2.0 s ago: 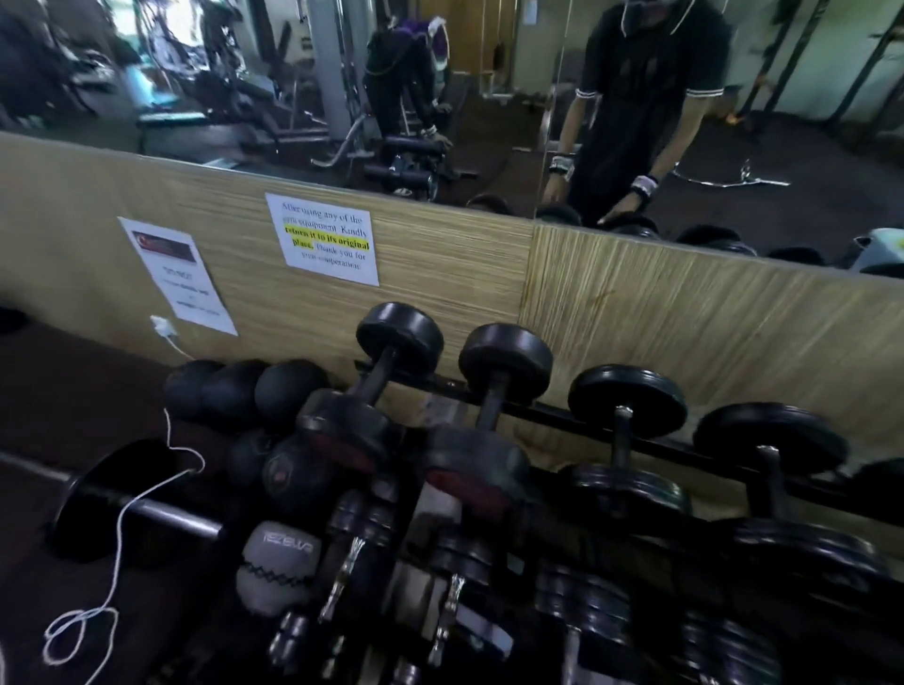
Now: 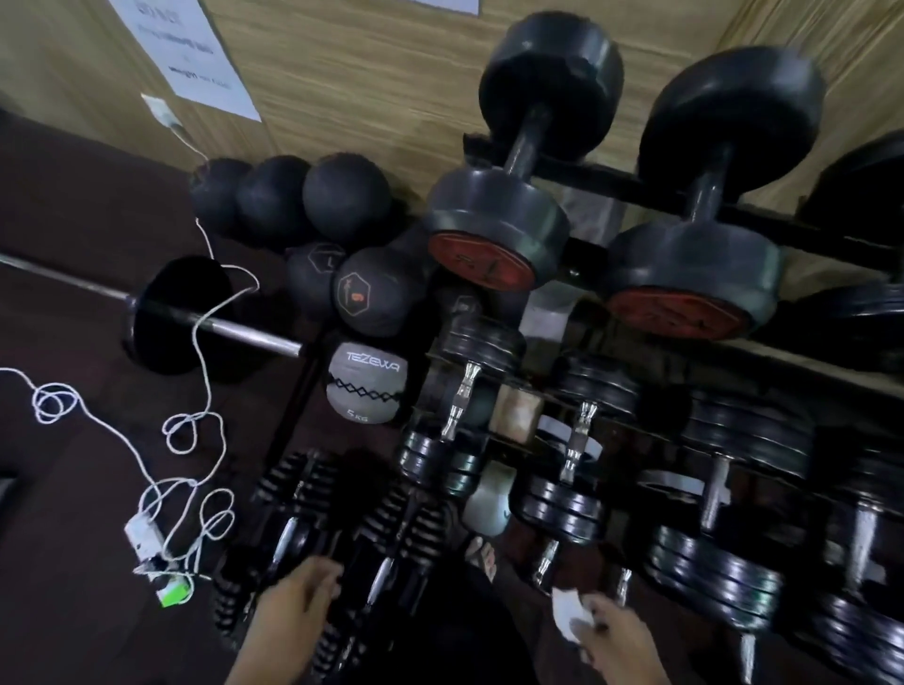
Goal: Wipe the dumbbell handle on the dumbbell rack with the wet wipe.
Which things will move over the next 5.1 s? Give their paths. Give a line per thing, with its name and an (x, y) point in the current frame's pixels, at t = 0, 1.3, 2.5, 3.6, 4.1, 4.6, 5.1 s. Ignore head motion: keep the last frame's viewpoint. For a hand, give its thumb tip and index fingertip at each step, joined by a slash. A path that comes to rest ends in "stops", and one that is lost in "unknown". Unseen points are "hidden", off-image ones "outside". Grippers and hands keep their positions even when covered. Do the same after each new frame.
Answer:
white wet wipe: hidden (463, 432) (464, 433) (444, 420) (454, 424) (483, 380) (478, 373)

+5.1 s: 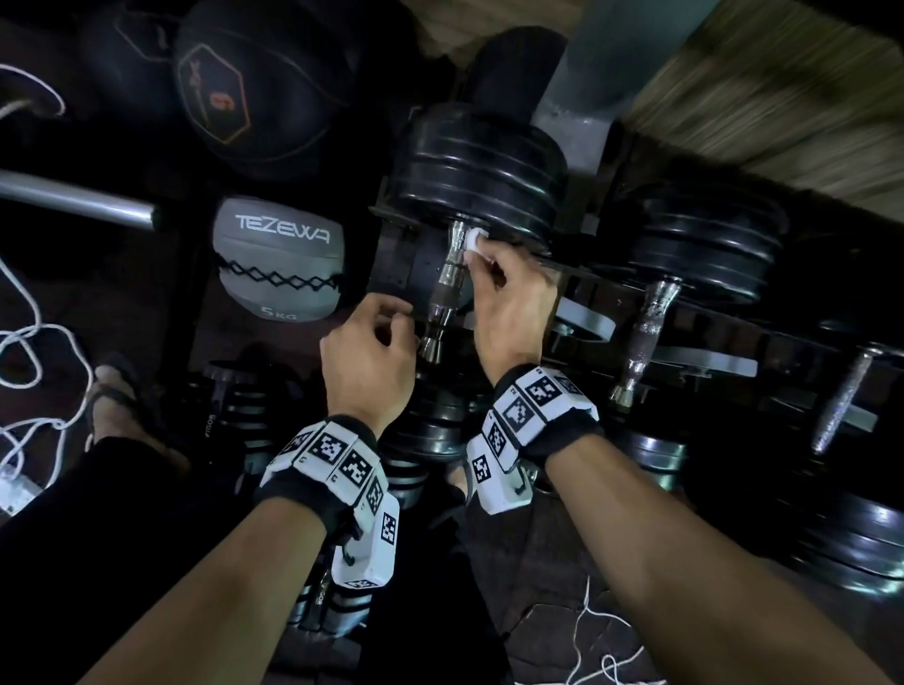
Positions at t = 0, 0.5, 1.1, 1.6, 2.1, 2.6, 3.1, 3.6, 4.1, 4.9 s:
white wet wipe: (476, 240) (447, 246) (415, 254) (454, 237) (482, 277) (474, 286) (433, 279) (457, 328) (458, 309) (443, 288)
left hand: (396, 313)/(412, 311) (403, 314)/(416, 311) (419, 250)/(421, 258) (450, 238)/(458, 237) (413, 291)/(419, 288) (386, 305)/(399, 302) stops
right hand: (472, 254)/(477, 242) (459, 254)/(450, 235) (473, 313)/(466, 303) (474, 311)/(463, 307) (494, 284)/(494, 283) (475, 290)/(468, 273) (467, 293)/(459, 275) (455, 332)/(450, 321) (457, 335)/(453, 313) (452, 287)/(440, 271)

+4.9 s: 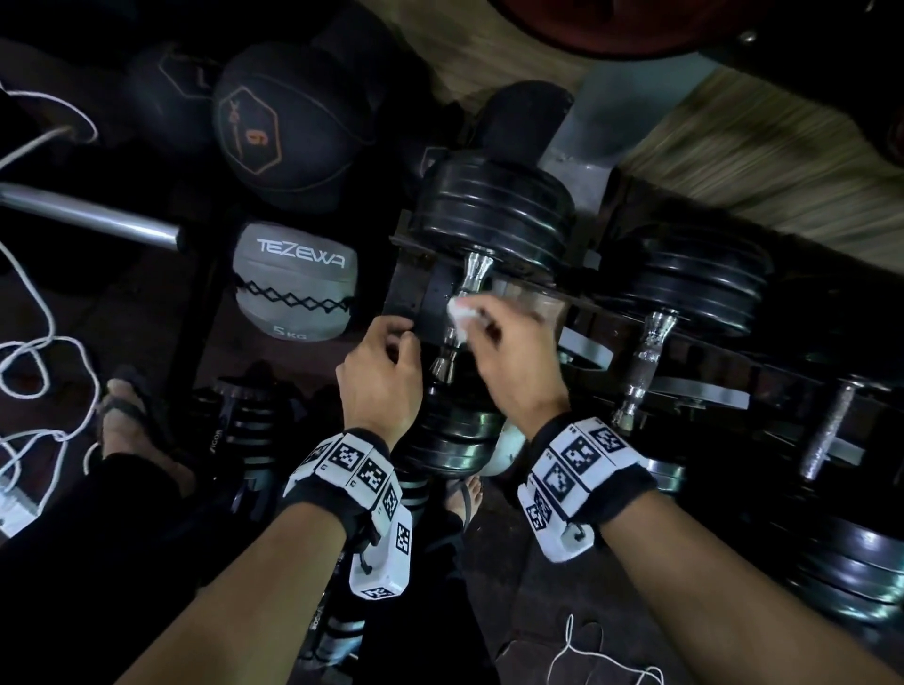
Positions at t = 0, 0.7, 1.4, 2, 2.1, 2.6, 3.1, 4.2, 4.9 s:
white wet wipe: (460, 312) (452, 351) (434, 346) (439, 313) (449, 273) (445, 298) hidden (427, 355) (616, 425)
left hand: (406, 330)/(414, 324) (450, 364)/(452, 338) (430, 339)/(437, 354) (440, 312)/(448, 313) (451, 278)/(457, 265) (442, 299)/(457, 294) (441, 308)/(464, 302) (420, 354)/(431, 353) (600, 418)/(610, 411)
right hand: (469, 311)/(458, 297) (457, 356)/(445, 343) (611, 380)/(611, 396) (596, 383)/(597, 411) (594, 382)/(595, 409) (595, 381)/(594, 408) (590, 383)/(591, 411) (568, 390)/(575, 408) (624, 433)/(619, 419)

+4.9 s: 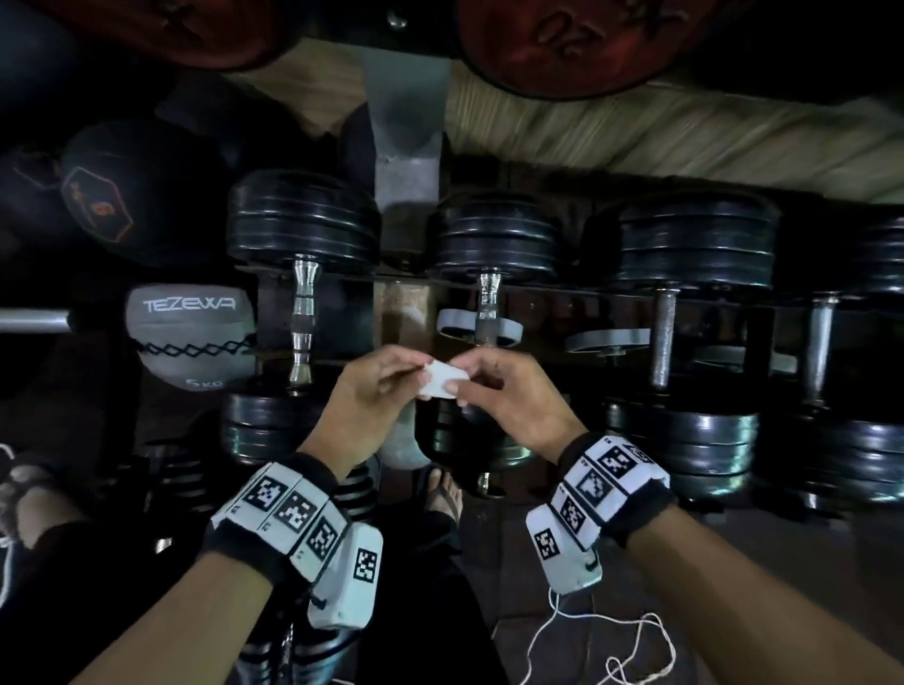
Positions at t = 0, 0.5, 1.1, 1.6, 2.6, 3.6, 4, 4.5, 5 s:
white wet wipe: (444, 379) (462, 376) (481, 374) (480, 367) (464, 368) (474, 370) (527, 305) (499, 285) (475, 321)
left hand: (423, 375)/(430, 367) (343, 366)/(334, 377) (344, 365)/(333, 380) (364, 368)/(363, 365) (464, 371)/(463, 363) (469, 371)/(468, 358) (459, 354)/(462, 356) (448, 352)/(462, 353) (467, 323)/(469, 302)
right hand: (455, 384)/(452, 373) (500, 372)/(504, 380) (479, 375)/(472, 375) (480, 366)/(472, 367) (517, 362)/(502, 363) (492, 379)/(490, 352) (532, 311)/(525, 319) (504, 294)/(496, 286) (487, 321)/(478, 315)

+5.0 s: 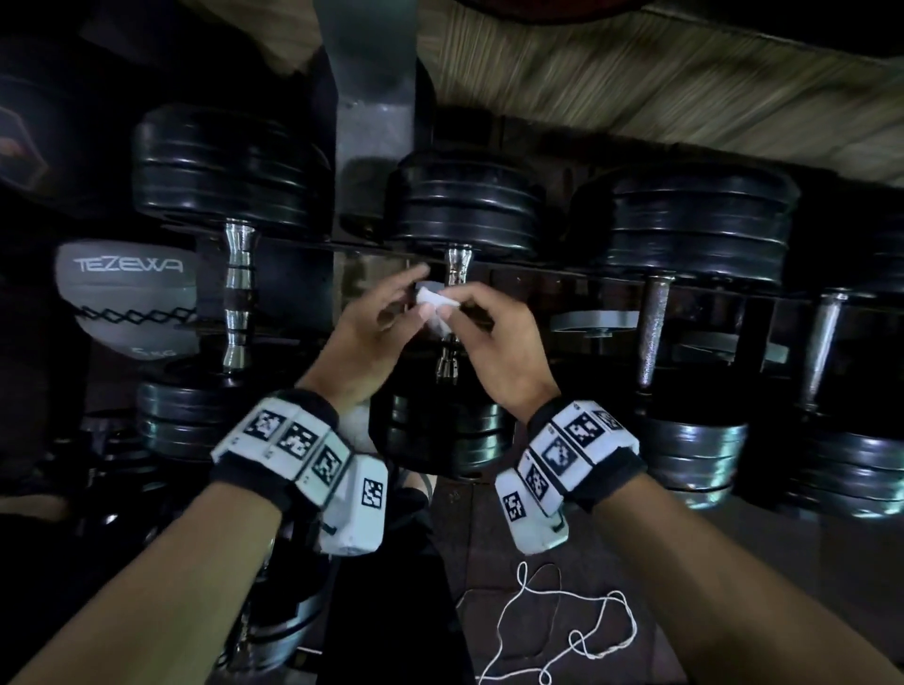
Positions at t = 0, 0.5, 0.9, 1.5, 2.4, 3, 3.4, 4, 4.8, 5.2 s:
white wet wipe: (436, 305) (435, 262) (470, 271) (450, 319) (497, 297) (478, 295) (474, 339) (464, 361) (449, 284) (435, 362)
left hand: (427, 308)/(432, 282) (438, 268)/(430, 260) (458, 278)/(468, 267) (436, 318)/(428, 299) (297, 337)/(294, 326) (286, 339)/(280, 331) (283, 339)/(278, 332) (283, 338)/(278, 333) (281, 339)/(276, 329) (393, 372)/(398, 334)
right hand: (450, 307)/(441, 299) (496, 343)/(473, 360) (488, 340)/(472, 342) (458, 329)/(466, 296) (498, 299)/(491, 303) (473, 306)/(462, 299) (470, 346)/(458, 338) (472, 360)/(459, 341) (457, 307)/(441, 291) (442, 367)/(431, 354)

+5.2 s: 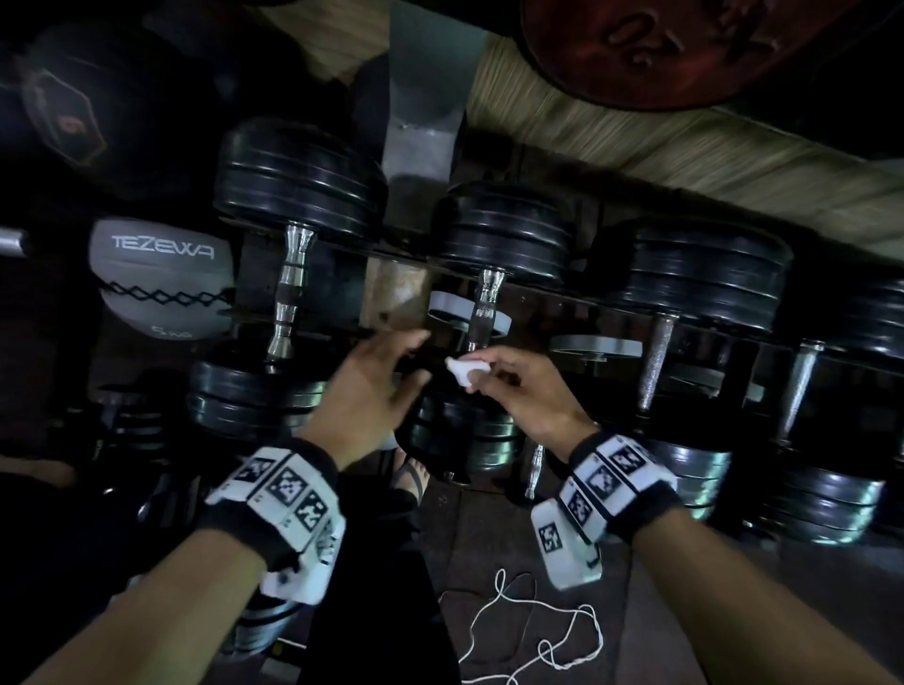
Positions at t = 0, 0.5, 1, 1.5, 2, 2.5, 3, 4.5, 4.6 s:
white wet wipe: (466, 370) (453, 300) (459, 302) (463, 286) (452, 310) (457, 308) (447, 363) (571, 410) (587, 419)
left hand: (430, 376)/(435, 341) (457, 298)/(454, 294) (460, 303)/(467, 293) (466, 293)/(475, 287) (457, 312)/(458, 301) (461, 315)/(465, 298) (458, 365)/(462, 357) (563, 408)/(574, 401) (577, 416)/(588, 408)
right hand: (472, 375)/(463, 363) (673, 386)/(663, 379) (707, 411)/(677, 409) (704, 412)/(675, 413) (705, 413)/(676, 416) (702, 412)/(675, 416) (705, 413)/(674, 413) (605, 425)/(604, 381) (607, 430)/(597, 399)

